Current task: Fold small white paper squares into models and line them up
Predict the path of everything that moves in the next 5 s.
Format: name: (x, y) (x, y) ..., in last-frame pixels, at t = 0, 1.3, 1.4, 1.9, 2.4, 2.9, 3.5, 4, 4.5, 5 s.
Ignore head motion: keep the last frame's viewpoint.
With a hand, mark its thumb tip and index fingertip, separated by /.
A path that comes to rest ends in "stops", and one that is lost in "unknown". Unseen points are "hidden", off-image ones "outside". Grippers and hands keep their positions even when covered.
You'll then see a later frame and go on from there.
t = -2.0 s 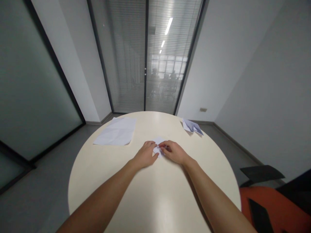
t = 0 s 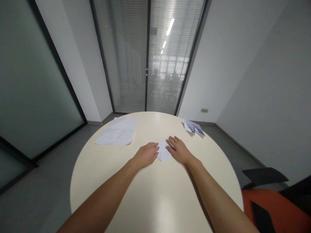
left hand: (157, 153)/(160, 149) (157, 151)/(157, 146) (157, 151)/(158, 147) (157, 151)/(159, 149) (160, 155)/(163, 154) (159, 154)/(161, 149) (156, 150)/(156, 145) (152, 148)/(153, 149) (153, 151)/(154, 153) (155, 152)/(156, 148)
right hand: (166, 148)/(165, 141) (165, 149)/(163, 143) (163, 151)/(161, 143) (169, 146)/(165, 141) (167, 148)/(161, 142) (168, 146)/(163, 143) (167, 147)/(164, 144) (165, 154)/(162, 149) (163, 157)/(161, 150) (162, 154)/(160, 150)

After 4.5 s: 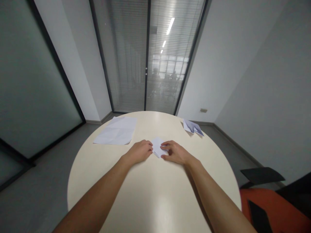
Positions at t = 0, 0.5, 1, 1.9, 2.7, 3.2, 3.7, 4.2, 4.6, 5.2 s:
left hand: (152, 151)/(153, 153) (154, 152)/(155, 148) (155, 148)/(157, 149) (152, 145)/(155, 143) (154, 148)/(156, 147) (158, 150)/(155, 148) (160, 158)/(160, 149) (156, 153)/(159, 150) (156, 153)/(158, 150) (157, 147)/(160, 147)
right hand: (162, 157)/(160, 150) (161, 154)/(159, 150) (162, 149)/(159, 152) (167, 146)/(161, 139) (166, 146)/(162, 145) (163, 149)/(160, 150) (164, 149)/(159, 146) (164, 150)/(161, 149) (163, 149)/(160, 150) (165, 148)/(162, 146)

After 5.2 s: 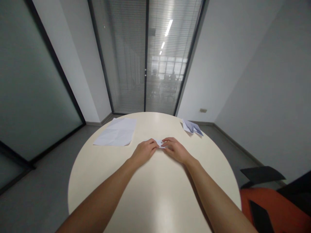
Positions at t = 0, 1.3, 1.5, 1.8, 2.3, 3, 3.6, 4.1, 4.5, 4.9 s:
white folded paper model: (159, 144) (159, 144) (159, 146) (160, 150) (162, 152) (162, 154) (162, 150) (160, 148) stops
left hand: (156, 148)/(159, 148) (151, 138)/(153, 135) (151, 140)/(152, 137) (153, 151)/(158, 143) (155, 153)/(160, 150) (160, 161)/(162, 152) (160, 160)/(162, 155) (159, 160)/(159, 152) (156, 156)/(158, 152) (155, 153)/(157, 151)
right hand: (164, 148)/(161, 147) (167, 139)/(166, 140) (166, 141)/(164, 142) (166, 144)/(165, 145) (165, 146)/(161, 143) (164, 148)/(158, 145) (167, 149)/(165, 146) (169, 150)/(163, 145) (168, 150)/(166, 149) (168, 148)/(167, 149)

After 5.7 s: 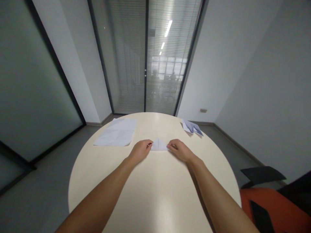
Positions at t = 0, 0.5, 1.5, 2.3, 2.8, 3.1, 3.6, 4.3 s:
left hand: (151, 145)/(154, 145) (150, 147)/(153, 142) (158, 154)/(160, 151) (155, 153)/(159, 148) (155, 153)/(159, 148) (154, 153)/(157, 148) (155, 153)/(157, 147) (155, 150)/(157, 148)
right hand: (168, 146)/(168, 150) (167, 147)/(165, 148) (162, 154)/(157, 148) (166, 151)/(163, 150) (168, 150)/(167, 151) (169, 150)/(167, 150) stops

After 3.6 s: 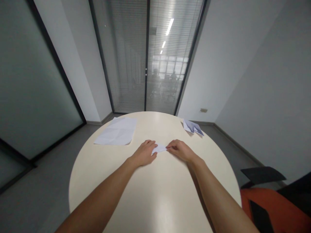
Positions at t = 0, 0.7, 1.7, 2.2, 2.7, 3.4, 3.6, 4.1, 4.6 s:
left hand: (156, 153)/(158, 146) (156, 149)/(157, 147) (154, 146)/(156, 140) (153, 146)/(154, 145) (156, 150)/(157, 146) (158, 152)/(159, 148) stops
right hand: (168, 149)/(166, 149) (168, 148)/(166, 148) (166, 142)/(164, 140) (161, 150)/(160, 150) (161, 153)/(157, 148) (161, 155)/(159, 145) (161, 156)/(158, 144) (162, 153)/(157, 148) (165, 153)/(162, 145)

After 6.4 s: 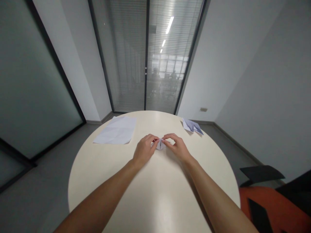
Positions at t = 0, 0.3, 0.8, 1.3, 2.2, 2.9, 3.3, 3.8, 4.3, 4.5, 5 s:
white folded paper model: (160, 144) (160, 144) (160, 140) (160, 135) (160, 141) (159, 147) (159, 146) (160, 146) (161, 144) (163, 142) (168, 131)
left hand: (158, 141)/(159, 141) (156, 139)/(158, 140) (149, 134)/(150, 134) (144, 130)/(143, 131) (153, 142)/(150, 131) (159, 152)/(159, 144) (155, 149)/(157, 144) (155, 149)/(158, 144) (153, 147)/(156, 137) (151, 146)/(153, 135) (148, 146)/(148, 135)
right hand: (163, 140)/(162, 140) (163, 140)/(163, 140) (170, 134)/(170, 135) (176, 131)/(176, 133) (173, 137)/(174, 138) (163, 147)/(159, 145) (164, 148)/(160, 145) (165, 149)/(163, 144) (168, 148)/(167, 142) (171, 145)/(169, 137) (179, 139)/(174, 136)

